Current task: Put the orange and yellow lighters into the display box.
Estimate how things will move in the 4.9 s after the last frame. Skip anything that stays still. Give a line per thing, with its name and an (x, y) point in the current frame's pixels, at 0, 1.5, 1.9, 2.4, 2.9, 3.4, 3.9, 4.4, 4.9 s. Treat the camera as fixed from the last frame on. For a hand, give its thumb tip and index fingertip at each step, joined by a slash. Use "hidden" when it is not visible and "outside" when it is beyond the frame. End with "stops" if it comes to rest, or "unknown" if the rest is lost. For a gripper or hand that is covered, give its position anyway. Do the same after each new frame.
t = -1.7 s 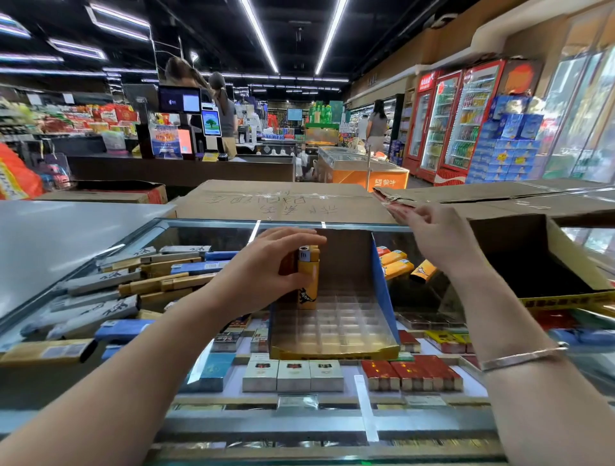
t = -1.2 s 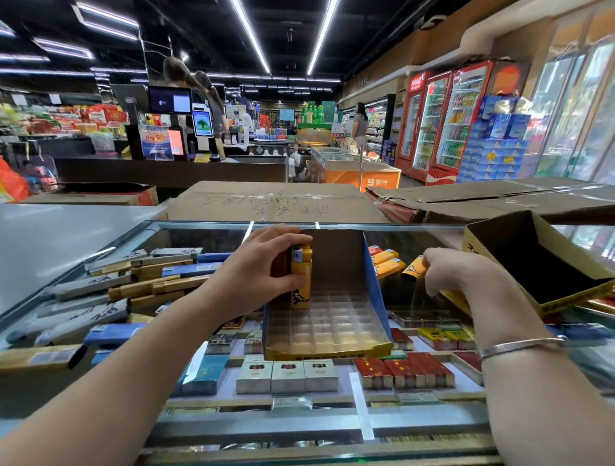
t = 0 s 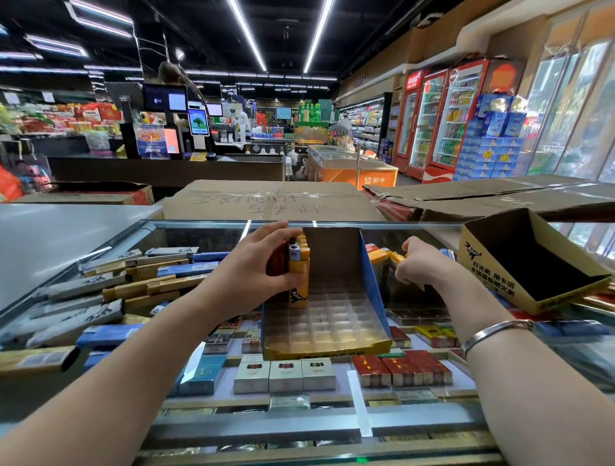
yellow lighter: (299, 277) (301, 302) hidden hidden hidden hidden hidden hidden hidden
yellow lighter: (379, 256) (305, 262) (300, 281) (304, 283) (305, 288) (304, 292) (304, 292) hidden hidden
yellow lighter: (399, 260) (376, 219) (371, 226) (372, 227) (367, 226) (323, 244) (305, 273) (304, 292) (305, 295)
yellow lighter: hidden (385, 252) (381, 261) (383, 264) (381, 263) (341, 239) (374, 259) (371, 262) (372, 245)
left hand: (305, 277)/(303, 226) (295, 236)/(303, 215) (301, 262)/(314, 245) (304, 260)/(313, 252) (319, 265)/(324, 257) (317, 250)/(321, 236) (304, 240)/(309, 230) (313, 271)/(315, 260) (324, 268)/(314, 270)
right hand: (401, 278)/(403, 252) (345, 207)/(351, 208) (343, 214)/(349, 217) (345, 213)/(353, 215) (334, 214)/(346, 215) (305, 264)/(312, 250) (343, 195)/(345, 224) (333, 201)/(339, 227) (343, 229)/(346, 220)

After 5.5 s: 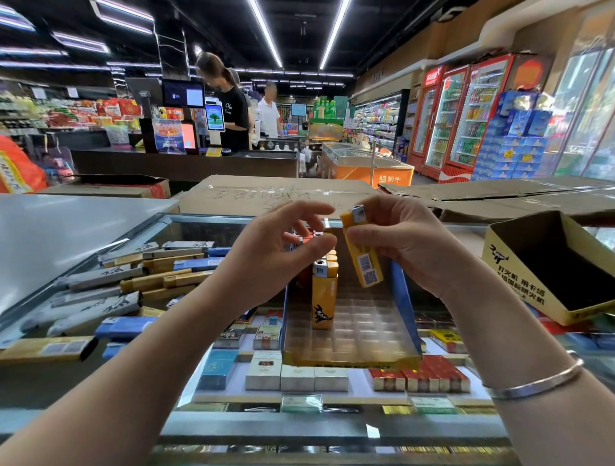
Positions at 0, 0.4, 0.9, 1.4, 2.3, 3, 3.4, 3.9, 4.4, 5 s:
blue and yellow display box: (352, 303) (352, 303) (352, 303) (351, 301) (349, 300) (312, 291) (312, 290) (312, 291) (313, 291) (332, 294)
yellow lighter: (362, 248) (374, 264) (319, 291) (326, 299) (296, 298) stops
yellow lighter: hidden hidden hidden hidden (400, 254) (408, 272) (413, 284) (420, 258) (381, 257) (412, 204)
orange lighter: hidden hidden hidden hidden hidden (384, 263) (384, 263) (384, 263) (375, 264) (390, 209)
left hand: (338, 237)/(341, 210) (351, 255)/(349, 241) (341, 267)/(341, 257) (353, 276)/(344, 262) (301, 263)/(302, 226) (266, 252)/(275, 229) (266, 250)/(275, 228) (266, 252)/(275, 229) (270, 250)/(274, 227) (296, 251)/(288, 227)
right hand: (352, 237)/(346, 219) (355, 233)/(337, 228) (357, 225)/(360, 222) (355, 233)/(357, 224) (395, 261)/(382, 236) (382, 268)/(370, 245) (396, 291)/(392, 266) (405, 268)/(412, 254) (366, 271)/(377, 262) (371, 212)/(381, 197)

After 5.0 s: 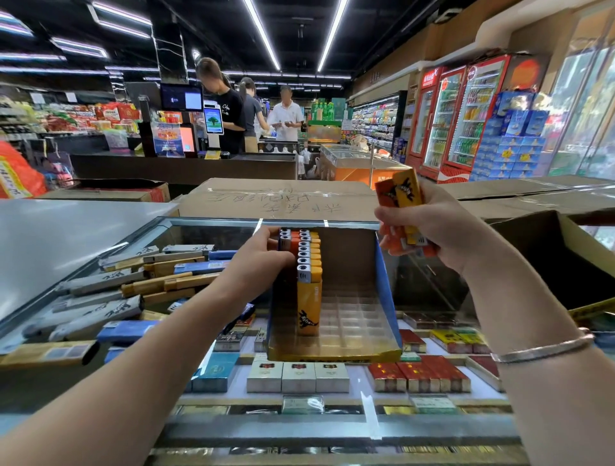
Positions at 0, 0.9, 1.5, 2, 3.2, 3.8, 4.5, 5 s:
blue and yellow display box: (332, 296) (351, 300) stops
yellow lighter: (410, 206) (366, 218) (381, 206) (378, 215) (347, 218) (328, 236) (304, 239) (332, 300)
orange lighter: (388, 211) (341, 236) (322, 188) (299, 253) (301, 266) (300, 279) stops
orange lighter: (424, 240) (372, 264) (366, 251) (377, 259) (381, 235) (373, 249) (396, 223) (400, 230)
left hand: (296, 254)/(288, 229) (358, 269)/(355, 246) (300, 213)/(304, 197) (294, 233)/(311, 215) (312, 246)/(305, 248) (327, 245)/(315, 230) (315, 236)/(312, 202) (345, 291)/(333, 266)
right hand: (370, 214)/(379, 199) (329, 216)/(328, 226) (340, 199)/(348, 189) (343, 208)/(347, 207) (340, 217)/(340, 211) (328, 206)/(338, 222) (372, 174)/(369, 197) (380, 187)/(375, 206)

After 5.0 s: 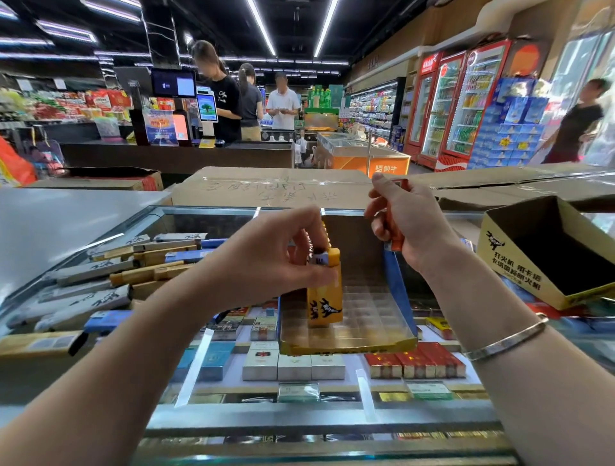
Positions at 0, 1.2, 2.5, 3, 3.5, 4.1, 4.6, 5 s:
blue and yellow display box: (346, 286) (346, 286) (346, 285) (346, 285) (343, 284) (297, 254) (290, 260) (291, 265)
yellow lighter: (327, 287) (321, 302) stops
orange lighter: (397, 216) (332, 204) (295, 249) (294, 257) (237, 230) stops
orange lighter: hidden hidden hidden hidden hidden (359, 235) (367, 234) (357, 266)
left hand: (340, 277)/(327, 252) (314, 211)/(312, 161) (307, 249)/(298, 215) (306, 263)/(298, 238) (299, 282)/(302, 202) (255, 256)/(260, 193) (253, 257)/(258, 199) (257, 258)/(262, 200)
right hand: (376, 171)/(372, 191) (317, 234)/(315, 193) (367, 208)/(361, 208) (364, 206)/(363, 211) (366, 197)/(365, 208) (361, 234)/(361, 217) (319, 244)/(323, 249) (355, 272)/(324, 251)

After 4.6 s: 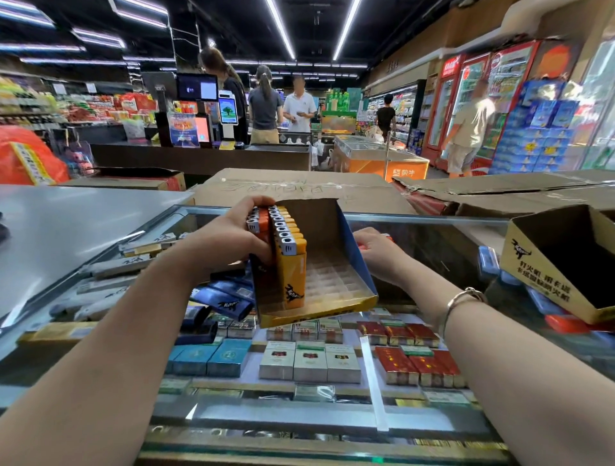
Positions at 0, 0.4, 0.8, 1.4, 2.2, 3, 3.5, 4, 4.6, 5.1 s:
blue and yellow display box: (310, 262) (312, 267) (313, 268) (332, 277) (377, 276) stops
orange lighter: hidden (369, 240) (369, 240) (375, 230) (386, 214) (305, 197) (327, 250) (328, 258) stops
orange lighter: hidden (372, 262) hidden hidden (413, 208) (397, 219) (400, 222) (399, 222) (374, 200) (330, 198)
orange lighter: (386, 238) (375, 271) (377, 248) (393, 236) (428, 209) (412, 219) (413, 222) (415, 220) (410, 212) (399, 218)
left hand: (275, 258)/(281, 201) (279, 259)/(284, 202) (279, 260)/(286, 202) (296, 267)/(310, 209) (331, 250)/(334, 206) (281, 175)/(281, 160) (331, 236)/(344, 220) (328, 247)/(337, 230) (342, 227)/(345, 197) (305, 184)/(308, 178)
right hand: (337, 247)/(341, 252) (373, 276)/(342, 255) (376, 259)/(372, 244) (366, 256)/(365, 231) (381, 186)/(383, 172) (369, 186)/(376, 190) (376, 189)/(382, 195) (394, 177)/(390, 194) (388, 167)/(381, 184) (369, 177)/(368, 194)

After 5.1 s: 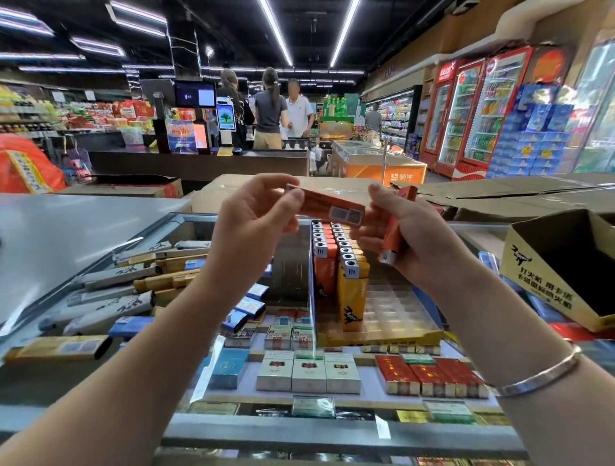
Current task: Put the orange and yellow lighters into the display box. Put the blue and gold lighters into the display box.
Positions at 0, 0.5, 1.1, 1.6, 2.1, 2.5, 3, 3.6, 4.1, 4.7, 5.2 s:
orange lighter: (326, 207) (317, 272) (325, 279) (327, 278) (327, 277) (327, 277) hidden hidden hidden hidden hidden
orange lighter: (397, 226) (407, 226) (405, 227) (407, 226) (357, 220) (330, 218) (321, 252) (325, 280) (317, 282) stops
left hand: (301, 193)/(303, 187) (325, 248)/(312, 244) (338, 261)/(332, 245) (332, 259)/(330, 253) (335, 223)/(335, 210) (312, 209)/(319, 187) (324, 231)/(326, 217) (327, 271)/(333, 261) (325, 283)/(327, 259) (276, 228)/(297, 223) (200, 342)/(247, 291)
right hand: (366, 184)/(365, 201) (381, 188)/(376, 202) (381, 188)/(376, 202) (404, 175)/(390, 201) (365, 194)/(369, 196) (341, 221)/(352, 212) (388, 214)/(388, 205) (385, 214)/(383, 207) (377, 224)/(374, 217) (367, 237)/(373, 215) (371, 235)/(373, 216)

